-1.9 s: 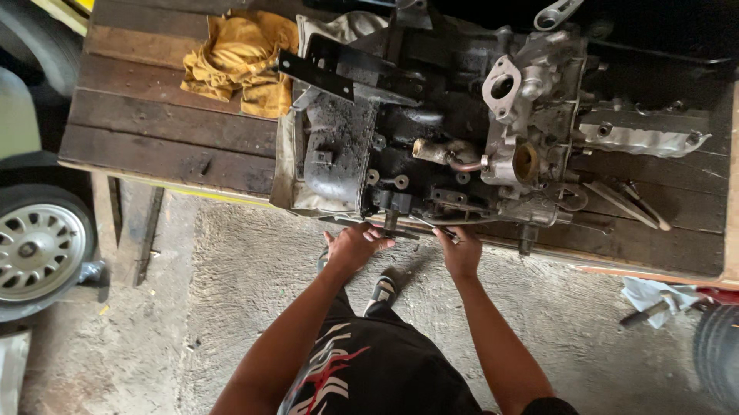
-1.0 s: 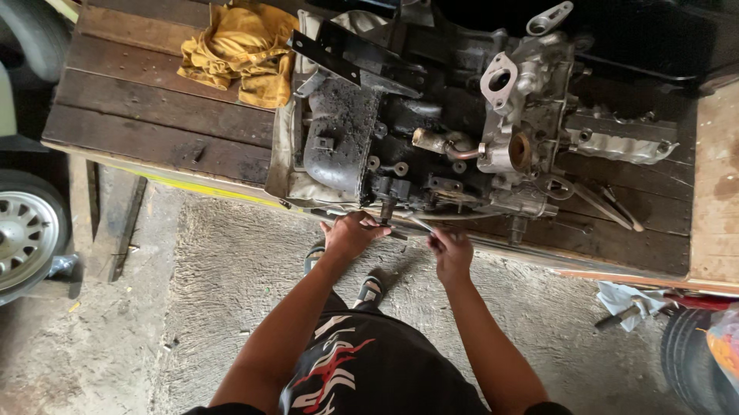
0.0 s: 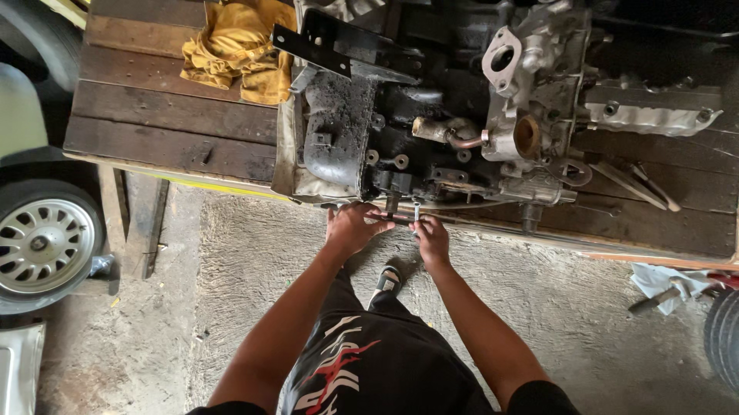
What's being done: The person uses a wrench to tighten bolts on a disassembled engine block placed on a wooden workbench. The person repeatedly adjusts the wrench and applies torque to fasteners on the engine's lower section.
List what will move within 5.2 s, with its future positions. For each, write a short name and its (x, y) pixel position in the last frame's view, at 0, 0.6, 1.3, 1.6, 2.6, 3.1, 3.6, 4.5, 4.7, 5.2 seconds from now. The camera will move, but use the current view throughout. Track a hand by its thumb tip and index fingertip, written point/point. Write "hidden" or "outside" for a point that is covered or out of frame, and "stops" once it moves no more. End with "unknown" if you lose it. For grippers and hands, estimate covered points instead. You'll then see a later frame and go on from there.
silver wrench: (417, 217) (427, 208) (435, 204) (436, 201) (450, 230) (420, 215) (422, 215) (438, 207) (435, 205) (436, 212)
right hand: (417, 222)/(418, 218) (421, 209)/(423, 210) (436, 209)/(444, 205) (434, 207)/(435, 202) (447, 251)/(449, 237) (418, 221)/(414, 219) (418, 212)/(418, 210) (439, 208)/(448, 206) (430, 206)/(435, 203) (436, 215)/(442, 217)

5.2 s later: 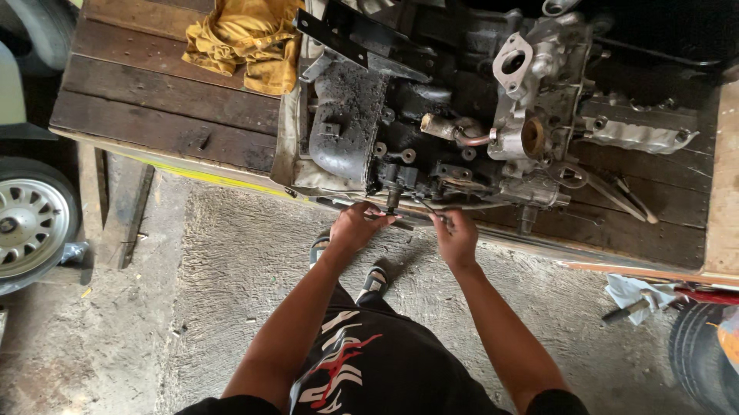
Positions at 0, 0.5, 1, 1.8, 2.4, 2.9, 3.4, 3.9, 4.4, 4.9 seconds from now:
silver wrench: (434, 213) (442, 242) (420, 222) (414, 215) (424, 209) (433, 208) (421, 216) (433, 231) (420, 238) (410, 218)
right hand: (434, 216)/(440, 218) (437, 256)/(440, 241) (419, 228)/(416, 226) (411, 217)/(410, 216) (422, 212)/(426, 209) (430, 207)/(434, 207) (421, 214)/(421, 212) (448, 240)/(450, 240) (419, 245)/(416, 239) (411, 223)/(408, 220)

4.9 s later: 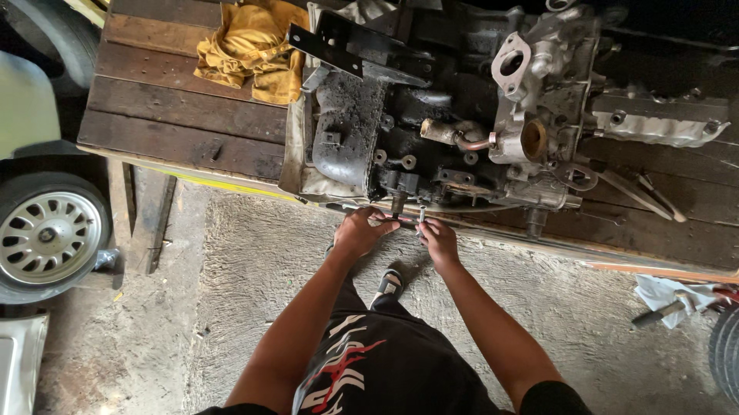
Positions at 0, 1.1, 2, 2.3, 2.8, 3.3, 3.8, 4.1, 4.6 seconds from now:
silver wrench: (421, 219) (434, 209) (433, 213) (430, 224) (442, 241) (423, 224) (417, 215) (424, 215) (430, 213)
right hand: (422, 224)/(420, 221) (431, 209)/(439, 206) (429, 212)/(430, 212) (431, 222)/(432, 222) (445, 258)/(444, 243) (423, 232)/(419, 229) (415, 223)/(412, 220) (422, 215)/(422, 216) (427, 215)/(429, 211)

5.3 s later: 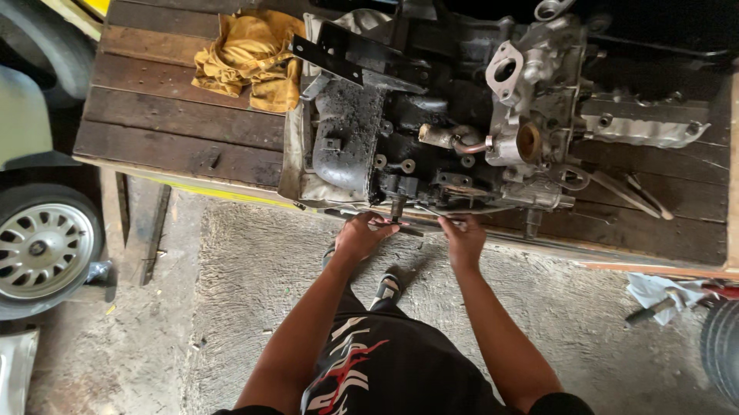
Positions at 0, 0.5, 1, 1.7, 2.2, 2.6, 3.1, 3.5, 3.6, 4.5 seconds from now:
silver wrench: (443, 217) (442, 214) (430, 238) (419, 221) (420, 219) (430, 214) (436, 217) (429, 217) (429, 218) (419, 235)
right hand: (440, 217)/(444, 218) (440, 215)/(445, 214) (435, 254)/(432, 244) (420, 227)/(421, 224) (418, 224)/(420, 220) (427, 215)/(430, 213) (441, 218)/(443, 217) (424, 220)/(426, 215) (424, 219)/(425, 215) (422, 242)/(420, 241)

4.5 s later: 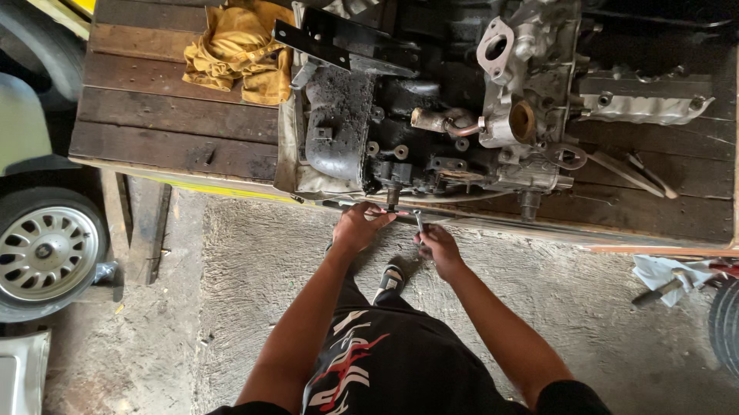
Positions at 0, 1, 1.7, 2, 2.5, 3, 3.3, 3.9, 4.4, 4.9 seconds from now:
silver wrench: (420, 227) (423, 209) (439, 204) (443, 204) (446, 206) (433, 229) (417, 216) (415, 212) (422, 213) (423, 208)
right hand: (423, 234)/(421, 232) (416, 209)/(418, 206) (440, 205)/(445, 199) (441, 207)/(448, 203) (459, 211)/(461, 211) (435, 232)/(430, 229) (417, 220)/(414, 218) (412, 213)/(410, 212) (417, 210)/(416, 210) (417, 208)/(419, 210)

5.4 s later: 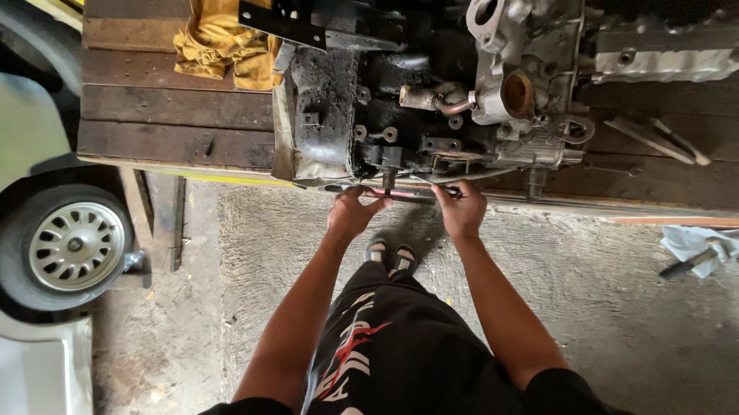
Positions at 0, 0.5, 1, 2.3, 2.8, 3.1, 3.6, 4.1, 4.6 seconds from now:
silver wrench: (440, 186) (427, 192) (418, 197) (429, 190) (438, 181) (440, 201) (431, 196) (419, 192) (431, 185)
long dark metal bar: (376, 194) (367, 204) (362, 207) (366, 193) (366, 192) (367, 194) (372, 192) stops
left hand: (392, 203)/(372, 194) (393, 204)/(373, 192) (396, 211)/(385, 203) (394, 202)/(381, 195) stops
right hand: (433, 185)/(441, 184) (420, 193)/(426, 189) (416, 203)/(425, 199) (425, 197)/(432, 196) (439, 184)/(443, 184) (452, 215)/(454, 205) (432, 202)/(433, 200) (420, 196)/(419, 194) (428, 186)/(429, 183)

